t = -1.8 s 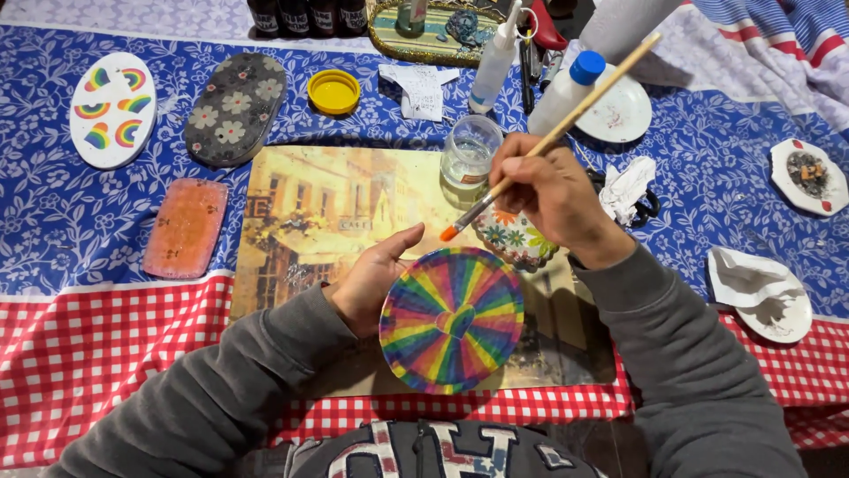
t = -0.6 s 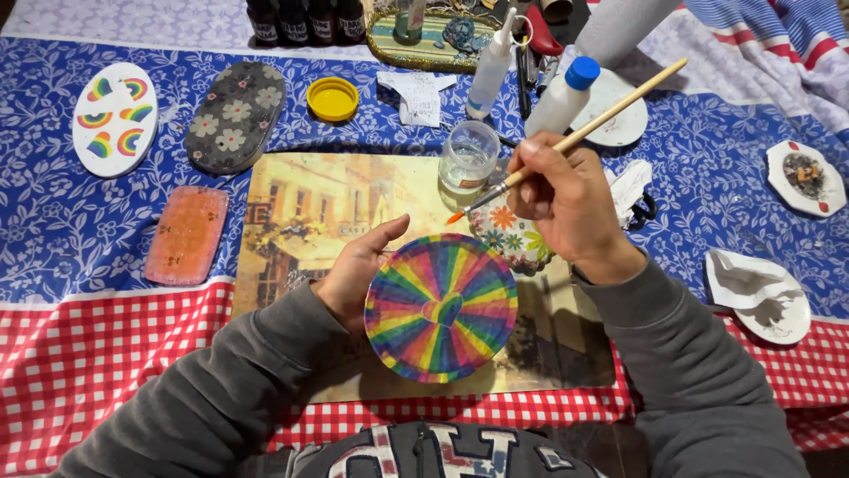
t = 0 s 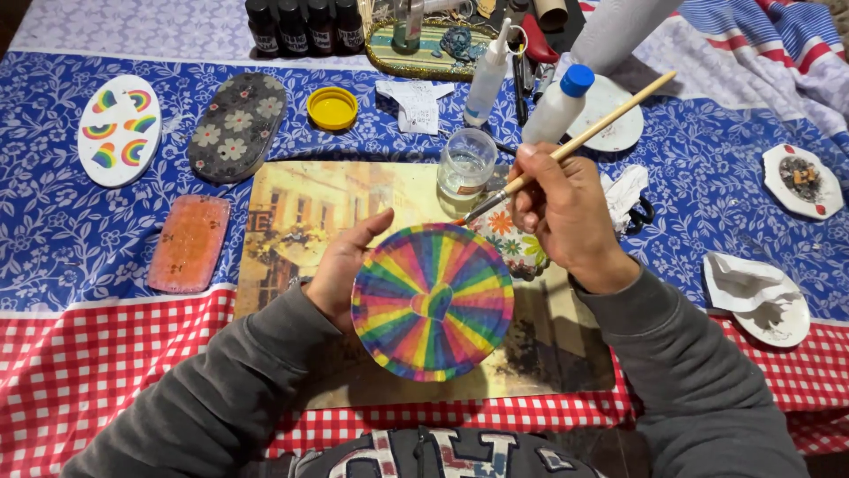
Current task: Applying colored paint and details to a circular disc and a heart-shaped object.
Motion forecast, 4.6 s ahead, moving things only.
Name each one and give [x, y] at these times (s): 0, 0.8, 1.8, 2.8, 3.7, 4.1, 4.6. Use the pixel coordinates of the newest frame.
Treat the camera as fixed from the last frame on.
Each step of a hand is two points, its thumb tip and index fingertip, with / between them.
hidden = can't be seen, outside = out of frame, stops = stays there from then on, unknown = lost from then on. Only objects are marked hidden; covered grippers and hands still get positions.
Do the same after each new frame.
rainbow-striped round disc: [432, 303] [385, 198] [387, 230] [397, 231] [394, 238] [395, 237] [412, 240]
wooden paintbrush with orange bristles: [566, 149] [673, 130] [508, 103] [576, 130] [546, 144] [547, 151] [662, 224]
left hand: [389, 213]/[443, 246] [310, 178]/[368, 164] [344, 253]/[381, 230] [352, 256]/[397, 234] [362, 254]/[399, 236] [374, 252]/[398, 228] [391, 243]/[413, 220]
right hand: [529, 150]/[520, 180] [621, 103]/[597, 120] [472, 145]/[482, 144] [528, 133]/[526, 141] [519, 142]/[513, 150] [523, 138]/[520, 147] [573, 196]/[580, 199]

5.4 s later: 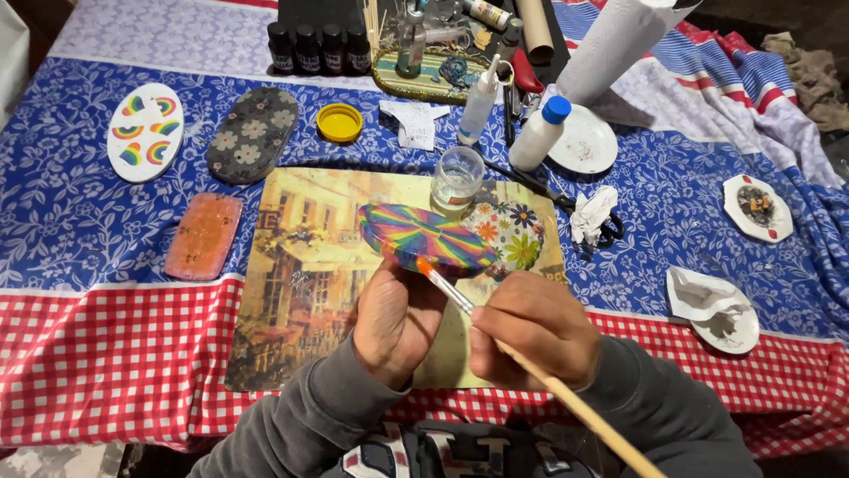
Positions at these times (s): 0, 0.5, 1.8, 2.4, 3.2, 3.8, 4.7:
rainbow-striped round disc: [427, 238] [426, 239] [421, 240] [432, 241] [425, 256] [421, 261] [425, 284]
wooden paintbrush with orange bristles: [537, 370] [521, 378] [620, 380] [634, 390] [702, 307] [708, 338] [698, 285]
left hand: [405, 236]/[430, 222] [407, 242]/[432, 227] [389, 244]/[421, 226] [385, 243]/[428, 232] [378, 246]/[424, 242] [376, 253]/[418, 242] [422, 241]/[470, 230]
right hand: [465, 343]/[480, 323] [470, 331]/[480, 326] [551, 319]/[549, 322] [562, 331]/[565, 327] [612, 264]/[615, 254] [602, 306]/[609, 290] [617, 293]/[613, 283]

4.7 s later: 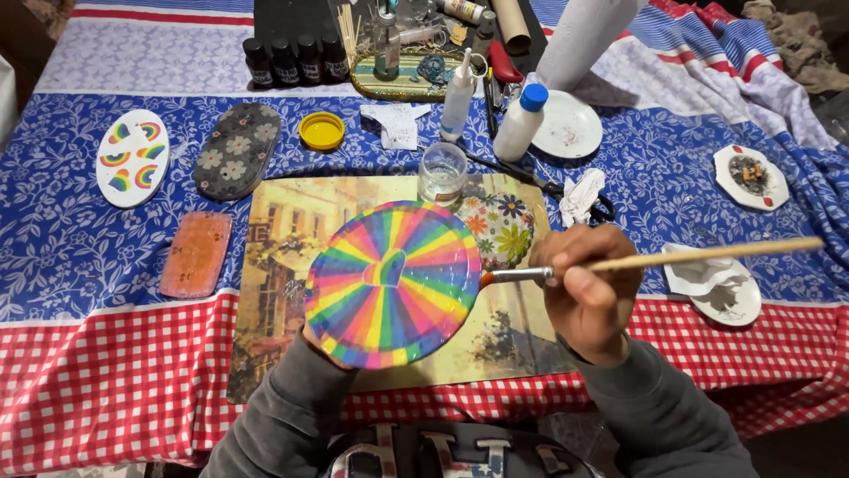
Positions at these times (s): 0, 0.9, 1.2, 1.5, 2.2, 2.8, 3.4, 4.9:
rainbow-striped round disc: [393, 281] [410, 320] [409, 320] [399, 304] [388, 271] [390, 220] [379, 224] [365, 219]
wooden paintbrush with orange bristles: [651, 260] [556, 166] [559, 171] [582, 174] [651, 285] [615, 374] [588, 359] [495, 390]
left hand: [386, 239]/[435, 224] [376, 299]/[393, 272] [375, 288]/[399, 265] [377, 288]/[385, 260] [353, 237]/[402, 214] [357, 239]/[388, 211] [369, 257]/[375, 229] [386, 270]/[341, 246]
right hand: [575, 274]/[571, 265] [517, 188]/[510, 187] [519, 192]/[507, 190] [545, 195]/[535, 197] [564, 279]/[560, 267] [536, 332]/[542, 317] [504, 309]/[508, 299] [459, 346]/[467, 341]

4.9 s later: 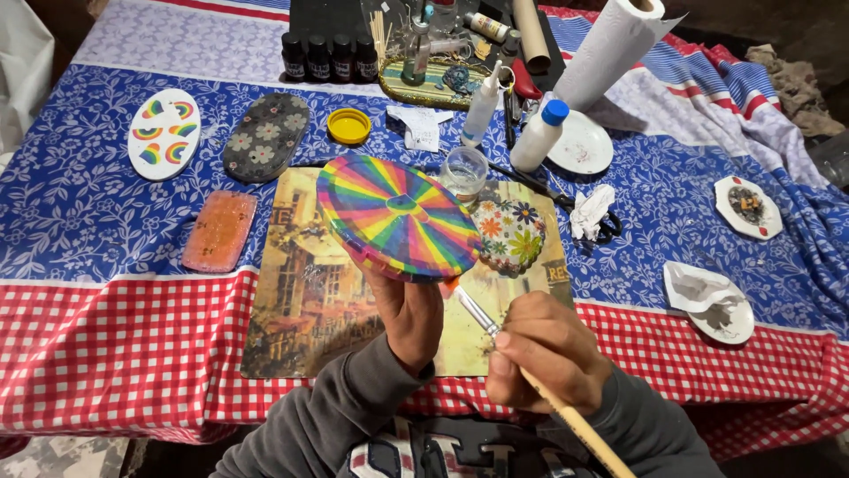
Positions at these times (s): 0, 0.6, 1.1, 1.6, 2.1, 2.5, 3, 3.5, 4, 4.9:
wooden paintbrush with orange bristles: [537, 384] [557, 377] [545, 383] [589, 138] [553, 143] [560, 166] [547, 183] [563, 332] [529, 370] [539, 381]
left hand: [415, 268]/[375, 241] [413, 265]/[347, 229] [408, 266]/[342, 240] [379, 245]/[366, 206] [376, 245]/[367, 214] [381, 251]/[370, 214] [386, 251]/[370, 215] [418, 270]/[358, 221] [401, 256]/[349, 220] [407, 259]/[362, 219]
right hand: [500, 341]/[514, 335] [512, 335]/[523, 331] [494, 337]/[504, 329] [518, 146]/[521, 149] [497, 150]/[501, 155] [523, 163]/[520, 165] [526, 163]/[524, 180] [514, 288]/[511, 292] [480, 316]/[477, 310] [467, 315]/[467, 309]

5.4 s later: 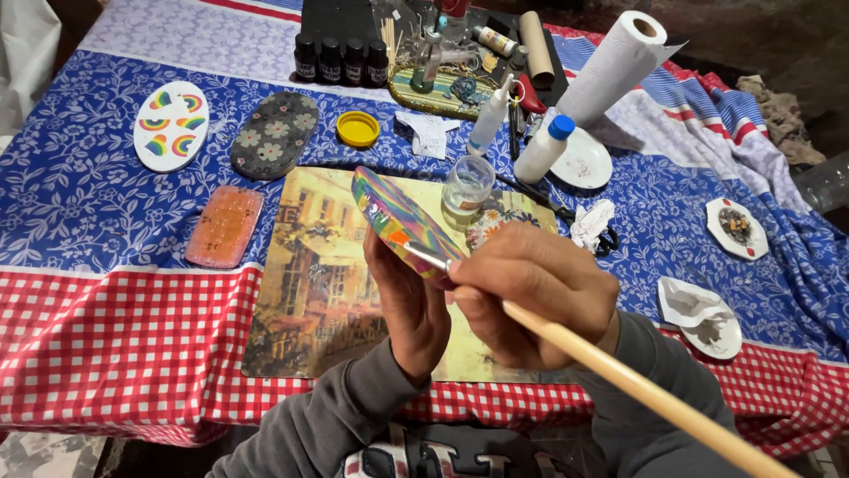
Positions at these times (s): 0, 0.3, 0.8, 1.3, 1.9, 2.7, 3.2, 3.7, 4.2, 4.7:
rainbow-striped round disc: [407, 227] [407, 226] [404, 224] [418, 223] [436, 235] [452, 244] [456, 250] [457, 256] [459, 250] [461, 251]
wooden paintbrush with orange bristles: [590, 356] [589, 378] [617, 313] [651, 265] [409, 106] [403, 74] [413, 83] [371, 92] [417, 77] [502, 38]
left hand: [429, 260]/[385, 214] [425, 258]/[375, 211] [429, 251]/[380, 205] [430, 253]/[388, 207] [444, 257]/[404, 203] [457, 275]/[427, 219] [456, 283]/[429, 226] [456, 279]/[435, 226] [467, 279]/[440, 219] [457, 295]/[449, 222]
right hand: [462, 286]/[464, 267] [494, 310]/[502, 311] [425, 228]/[436, 219] [483, 248]/[499, 241] [380, 140]/[405, 152] [376, 84]/[393, 112] [387, 102]/[413, 134] [372, 156]/[391, 168] [393, 100]/[418, 117] [484, 28]/[490, 57]

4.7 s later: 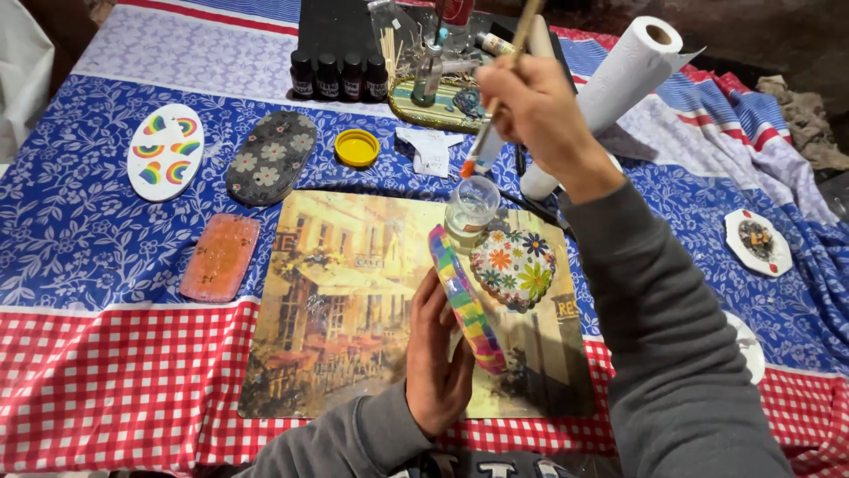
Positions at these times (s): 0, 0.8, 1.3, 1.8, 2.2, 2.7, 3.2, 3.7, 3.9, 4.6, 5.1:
rainbow-striped round disc: [466, 299] [459, 295] [454, 290] [438, 279] [434, 280] [438, 281] [438, 279] [438, 280] [440, 280] [447, 283] [449, 283]
wooden paintbrush with orange bristles: [503, 82] [711, 216] [704, 372] [609, 134] [542, 155] [549, 158] [586, 170] [562, 200] [559, 202] [684, 344] [688, 356]
left hand: [463, 343]/[452, 271] [468, 322]/[450, 296] [463, 320]/[441, 288] [446, 310]/[422, 270] [441, 312]/[419, 271] [444, 313]/[423, 272] [442, 314]/[422, 271] [442, 313]/[422, 270] [446, 312]/[424, 271] [457, 315]/[430, 275] [460, 315]/[437, 277]
right hand: [484, 73]/[491, 101] [660, 216]/[638, 237] [554, 352]/[563, 330] [534, 160]/[536, 170] [506, 177]/[509, 181] [507, 183]/[504, 190] [548, 172]/[538, 175] [543, 185]/[541, 201] [544, 186]/[543, 201] [536, 326]/[540, 301] [524, 327]/[532, 311]

